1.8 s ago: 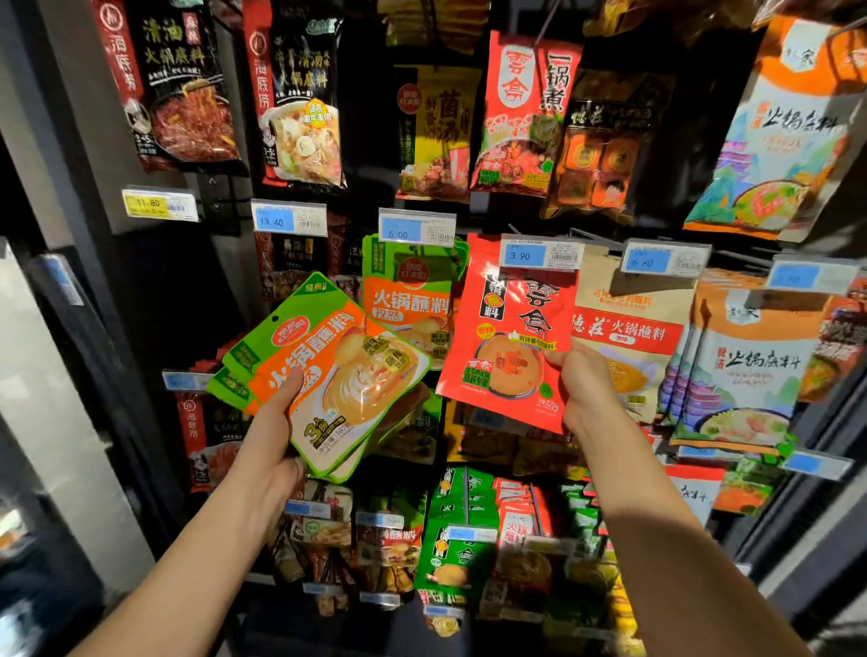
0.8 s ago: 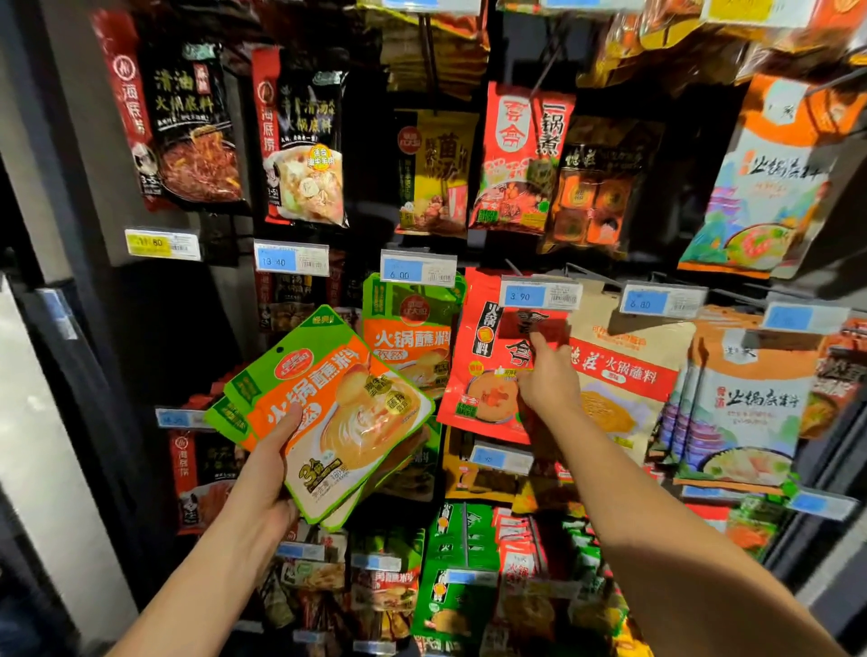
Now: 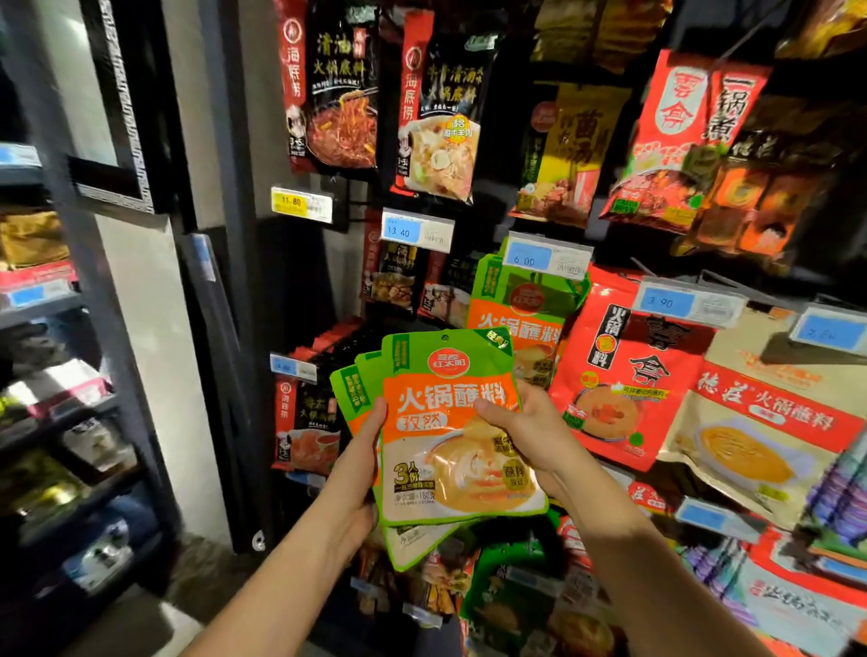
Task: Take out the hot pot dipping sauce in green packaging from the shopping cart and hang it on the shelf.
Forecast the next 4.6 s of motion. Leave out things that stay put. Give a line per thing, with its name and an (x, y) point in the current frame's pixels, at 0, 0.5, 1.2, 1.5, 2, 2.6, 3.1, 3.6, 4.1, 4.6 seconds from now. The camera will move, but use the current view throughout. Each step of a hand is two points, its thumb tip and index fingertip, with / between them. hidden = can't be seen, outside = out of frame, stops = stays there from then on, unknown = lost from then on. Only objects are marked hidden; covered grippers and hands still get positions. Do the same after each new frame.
green and orange dipping sauce packet: (454, 427) (497, 410) (525, 355) (523, 354) (514, 337) (522, 323) (522, 323) (522, 323) (522, 323) hidden
green and orange dipping sauce packet: (379, 433) (407, 448) (390, 443) (382, 441) (382, 432) (445, 449) (465, 418) (509, 383) (518, 363) (516, 351)
green and orange dipping sauce packet: hidden hidden hidden hidden hidden hidden (395, 457) (414, 432) (409, 421) (408, 414)
left hand: (391, 398)/(419, 410) (394, 417)/(403, 417) (351, 422)/(360, 423) (345, 417)/(353, 418) (346, 409)/(354, 410) (408, 418)/(416, 421) (401, 408)/(411, 412) (392, 397)/(399, 399) (373, 389)/(381, 390) (368, 384)/(375, 386)
right hand: (475, 402)/(473, 386) (520, 392)/(518, 378) (546, 339)/(555, 322) (546, 335)/(564, 323) (532, 347)/(547, 356) (465, 415)/(471, 418) (499, 401)/(506, 387) (548, 376)/(562, 356) (552, 366)/(553, 346) (550, 363)/(545, 348)

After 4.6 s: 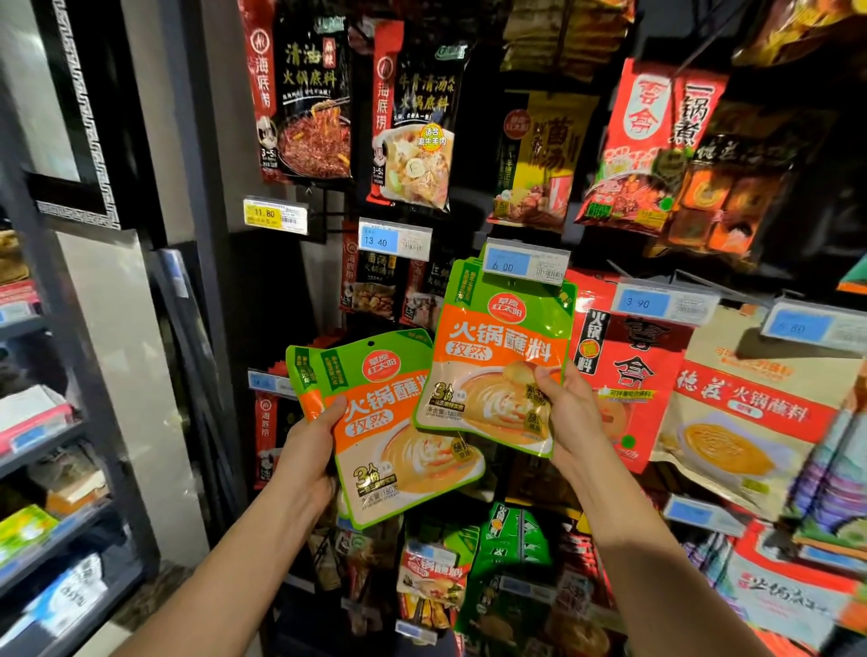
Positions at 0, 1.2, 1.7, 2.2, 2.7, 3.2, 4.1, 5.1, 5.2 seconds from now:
green and orange dipping sauce packet: (499, 358) (513, 305) hidden hidden hidden hidden hidden hidden hidden
green and orange dipping sauce packet: (393, 427) (463, 426) (501, 360) (501, 353) (511, 296) hidden hidden hidden hidden
green and orange dipping sauce packet: hidden (378, 366) (383, 415) (366, 403) (464, 401) (500, 366) (491, 340) hidden hidden
left hand: (350, 398)/(358, 399) (417, 387)/(423, 391) (365, 379)/(375, 384) (343, 369)/(350, 377) (440, 364)/(451, 377) (491, 267)/(495, 221) (489, 272)/(497, 232) outside outside
right hand: (533, 368)/(527, 353) (502, 400)/(507, 401) (542, 351)/(556, 352) (537, 349)/(549, 364) (506, 368)/(519, 344) (546, 345)/(553, 312) (505, 353)/(539, 312) outside outside

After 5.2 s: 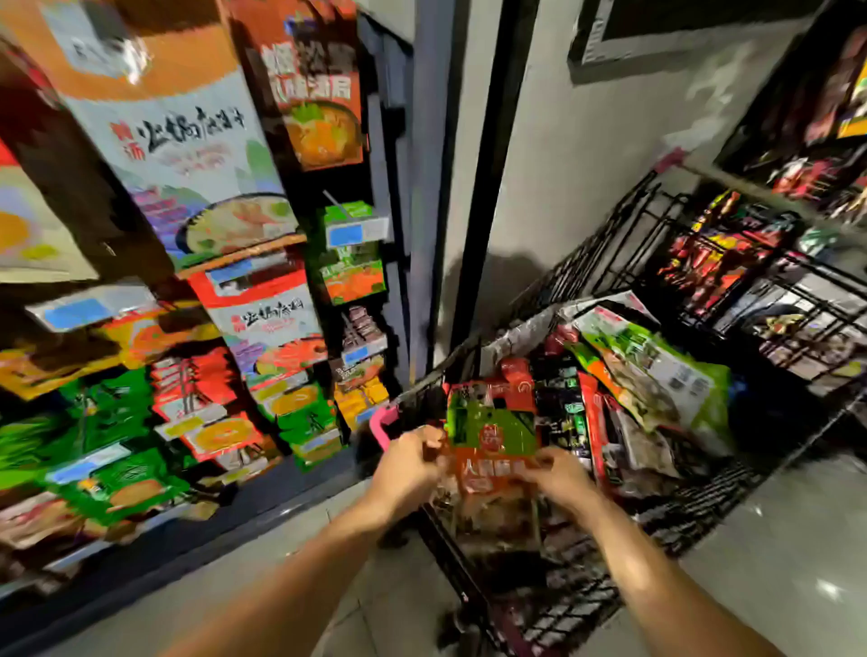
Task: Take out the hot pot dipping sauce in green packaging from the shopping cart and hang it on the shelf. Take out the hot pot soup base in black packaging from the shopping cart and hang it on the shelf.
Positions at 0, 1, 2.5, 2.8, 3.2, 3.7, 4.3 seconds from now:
stack of green and orange sauce packets: (490, 444) (403, 427) (532, 408) (565, 401) (520, 447) (478, 474) (459, 484)
green and orange dipping sauce packet: hidden (471, 462) (534, 407) (569, 400) (524, 445) (480, 474) (464, 484)
green and orange dipping sauce packet: (616, 373) (616, 373) (616, 373) (616, 373) (616, 373) (616, 373) (545, 424)
wire shopping cart with pink corners: (623, 406) (623, 406) (623, 406) (623, 406) (623, 406) (620, 404) (492, 446)
left hand: (446, 462)/(448, 457) (394, 413)/(394, 410) (510, 396)/(505, 393) (565, 406)/(573, 408) (533, 450)/(507, 462) (488, 485)/(466, 495) (467, 495)/(455, 488)
right hand: (517, 474)/(523, 466) (465, 474)/(497, 478) (564, 405)/(558, 395) (591, 405)/(581, 390) (657, 435)/(661, 446) (672, 491)/(685, 525) (565, 447)/(573, 419)

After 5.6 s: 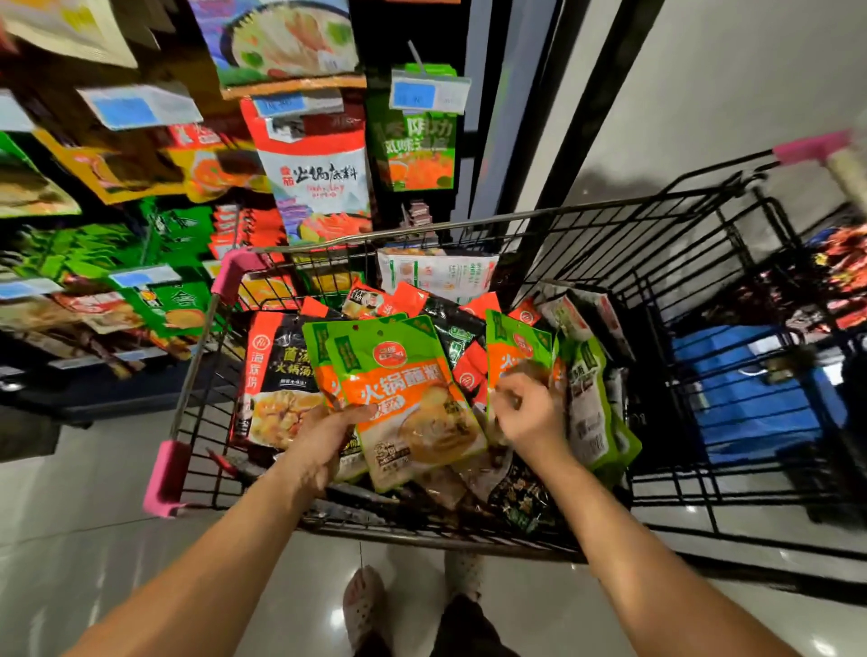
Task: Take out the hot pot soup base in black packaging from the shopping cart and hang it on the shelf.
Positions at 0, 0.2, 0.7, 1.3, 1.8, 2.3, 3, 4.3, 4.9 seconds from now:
stack of green and orange sauce packets: (400, 400) (395, 401) (384, 399) (384, 395) (388, 396) (380, 396) (292, 404) outside outside
green and orange dipping sauce packet: (518, 363) (514, 361) (439, 340) (390, 399) (389, 401) (388, 396) (308, 396) outside outside
green and orange dipping sauce packet: hidden hidden (552, 384) (552, 384) (566, 363) (433, 344) (359, 343) outside outside
left hand: (378, 413)/(374, 399) (370, 411)/(368, 403) (368, 407)/(362, 401) (381, 382)/(375, 380) (401, 409)/(380, 400) (385, 409)/(375, 408) (312, 417)/(300, 397) outside outside
right hand: (482, 396)/(488, 393) (478, 391)/(513, 375) (449, 364)/(452, 363) (396, 403)/(421, 408) (532, 412)/(545, 405) (457, 386)/(435, 384) (339, 373)/(412, 293) outside outside

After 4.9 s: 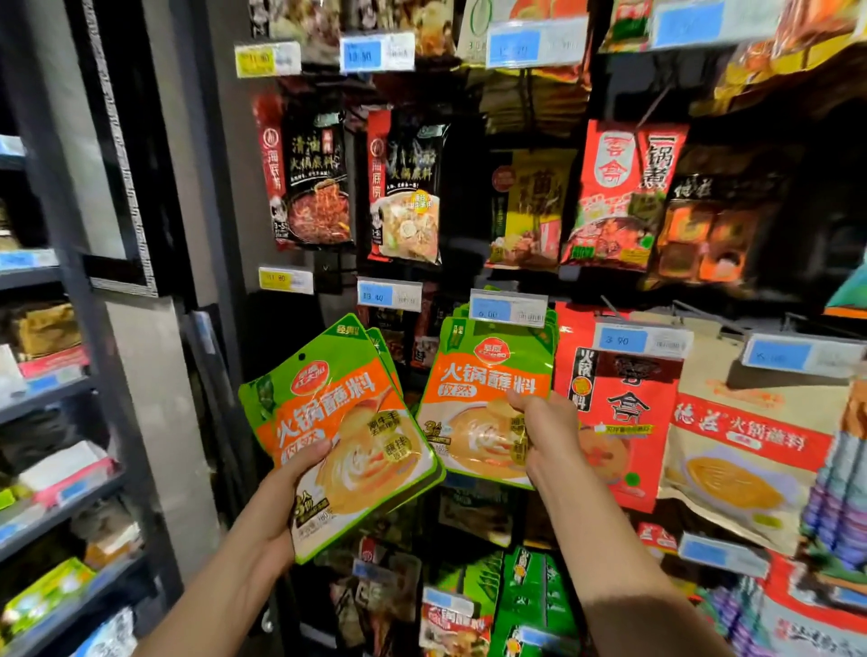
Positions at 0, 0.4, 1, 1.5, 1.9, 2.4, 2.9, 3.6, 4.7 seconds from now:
stack of green and orange sauce packets: (344, 436) (346, 417) (358, 458) (400, 456) (363, 466) (362, 463) (342, 458) (346, 462) (376, 452)
green and orange dipping sauce packet: hidden hidden hidden hidden hidden (364, 464) (346, 459) (349, 462) (488, 431)
green and orange dipping sauce packet: (341, 436) (344, 417) (355, 455) (397, 450) (444, 426) (498, 435) (494, 405) (494, 397) (490, 327)
green and orange dipping sauce packet: (488, 400) (483, 387) (475, 389) (445, 347) (445, 347) (445, 347) (445, 347) hidden hidden
left hand: (340, 443)/(351, 440) (340, 426)/(353, 422) (346, 464)/(362, 460) (387, 461)/(399, 455) (383, 445)/(407, 448) (364, 461)/(378, 457) (337, 456)/(350, 451) (346, 460)/(358, 457) (368, 441)/(381, 449)
right hand: (504, 396)/(511, 385) (510, 393)/(515, 385) (526, 407)/(541, 409) (415, 418)/(452, 435) (474, 392)/(490, 377) (533, 420)/(530, 403) (524, 400)/(521, 383) (547, 429)/(555, 425) (512, 418)/(525, 416)

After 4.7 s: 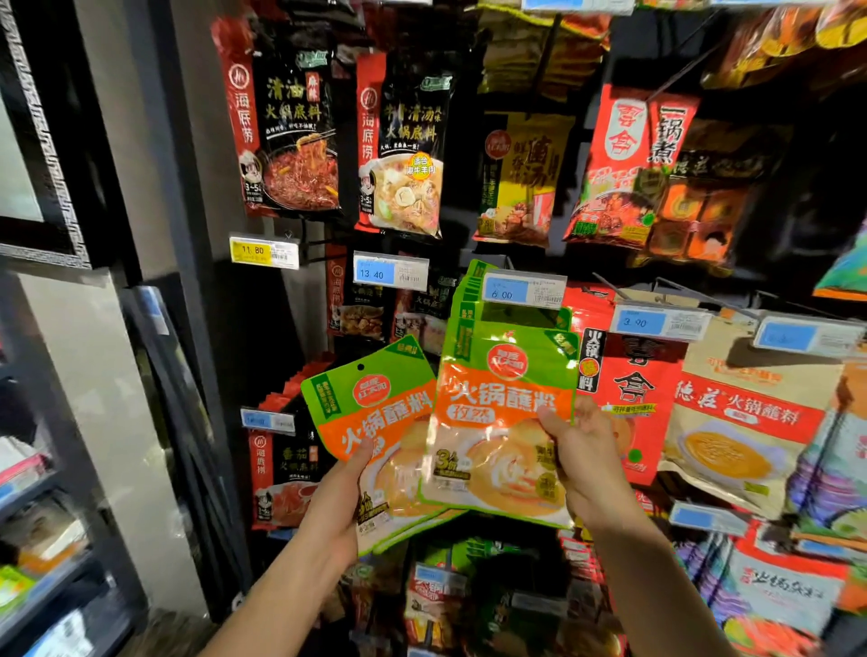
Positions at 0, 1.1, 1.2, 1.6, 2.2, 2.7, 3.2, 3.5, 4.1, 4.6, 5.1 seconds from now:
stack of green and orange sauce packets: (382, 444) (358, 454) (359, 451) (419, 443) (370, 438) (360, 444) (348, 436) (335, 418) (496, 415) (502, 396) (491, 382)
green and orange dipping sauce packet: (501, 417) (504, 382) (497, 377) (502, 299) (502, 299) (502, 299) hidden hidden hidden hidden hidden
green and orange dipping sauce packet: (382, 444) (357, 454) (358, 451) (415, 432) (488, 411) (498, 393) (499, 383) (493, 383) (500, 286) (500, 286) hidden
left hand: (375, 434)/(384, 439) (341, 445)/(350, 447) (343, 441)/(351, 443) (392, 431)/(403, 428) (372, 433)/(372, 427) (351, 436)/(349, 427) (336, 429)/(332, 419) (320, 416)/(316, 405) (471, 405)/(476, 395) (478, 377)/(459, 368) (491, 309)/(495, 259)
right hand: (530, 404)/(542, 401) (533, 375)/(555, 388) (530, 380)/(555, 401) (460, 401)/(474, 401) (516, 387)/(524, 375) (541, 373)/(564, 349) (538, 378)/(559, 331) (535, 394)/(540, 345) (523, 380)/(545, 349) (543, 361)/(554, 326) (501, 348)/(541, 325)

